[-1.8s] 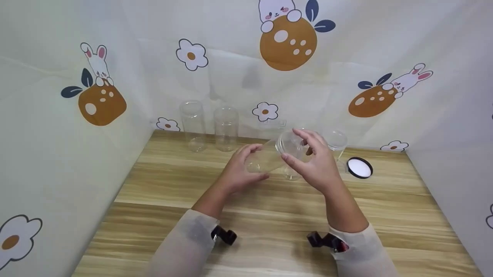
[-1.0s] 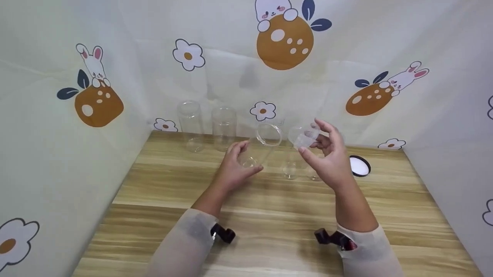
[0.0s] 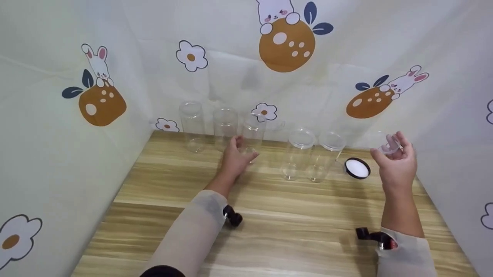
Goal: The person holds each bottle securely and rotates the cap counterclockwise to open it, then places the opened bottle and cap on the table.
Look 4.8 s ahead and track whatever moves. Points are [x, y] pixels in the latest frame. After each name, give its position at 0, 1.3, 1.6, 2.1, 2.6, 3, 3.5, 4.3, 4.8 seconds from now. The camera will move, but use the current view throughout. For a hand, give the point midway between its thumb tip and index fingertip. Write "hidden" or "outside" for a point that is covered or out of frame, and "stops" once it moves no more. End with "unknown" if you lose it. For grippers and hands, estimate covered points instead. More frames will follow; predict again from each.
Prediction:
clear plastic cap: [389, 145] [380, 174] [379, 172] hidden hidden hidden hidden [380, 171] [380, 171]
clear plastic bottle: [295, 156] [295, 156] [295, 156] [295, 156] [295, 156] [296, 157] [294, 156] [270, 153] [251, 147]
clear plastic cap: [302, 138] [302, 138] [302, 138] [302, 138] [302, 138] [302, 139] [299, 138] [276, 136] [262, 130]
left hand: [247, 146] [242, 143] [243, 146] [253, 156] [279, 166] [287, 165] [289, 166] [262, 163] [243, 156]
right hand: [381, 143] [384, 177] [388, 173] [379, 159] [367, 155] [361, 150] [357, 145] [324, 141] [287, 139]

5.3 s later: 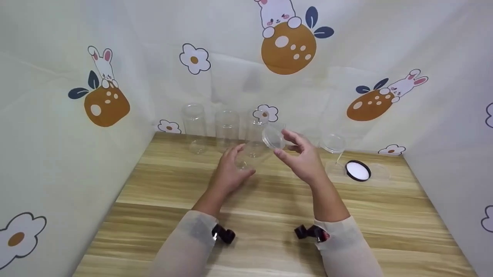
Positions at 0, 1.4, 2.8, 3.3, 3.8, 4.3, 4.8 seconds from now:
clear plastic cap: [273, 138] [279, 140] [280, 141] stops

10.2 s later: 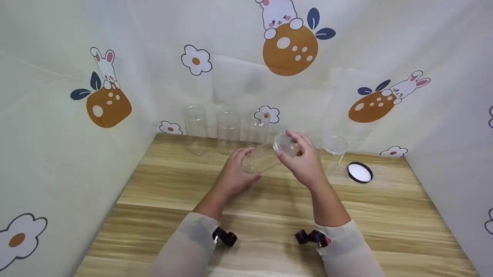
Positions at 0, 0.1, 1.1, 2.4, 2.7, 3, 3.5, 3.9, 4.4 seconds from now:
clear plastic bottle: [264, 156] [264, 156] [264, 156] [264, 156] [264, 156] [264, 155] [268, 150] [280, 148] [287, 144]
clear plastic cap: [285, 145] [285, 145] [286, 145] [287, 145] [287, 145] [294, 143] [332, 140] [367, 143] [386, 159]
left hand: [254, 164] [254, 164] [254, 164] [254, 165] [255, 165] [254, 165] [261, 162] [272, 159] [279, 157]
right hand: [278, 144] [278, 145] [280, 142] [280, 143] [279, 144] [286, 142] [325, 140] [361, 144] [385, 157]

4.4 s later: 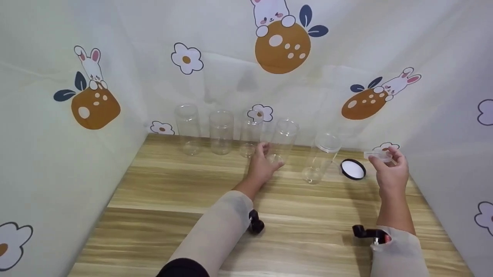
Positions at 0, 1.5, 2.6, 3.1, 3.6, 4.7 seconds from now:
clear plastic cap: [378, 155] [368, 182] stops
clear plastic bottle: [320, 159] [320, 159] [322, 162] [313, 160] [287, 160] [269, 159]
clear plastic cap: [328, 142] [328, 142] [329, 142] [322, 141] [300, 139] [286, 140]
left hand: [273, 155] [266, 149] [267, 157] [267, 161] [268, 164] [264, 164]
right hand: [377, 153] [372, 171] [330, 146] [316, 143] [294, 143] [284, 142]

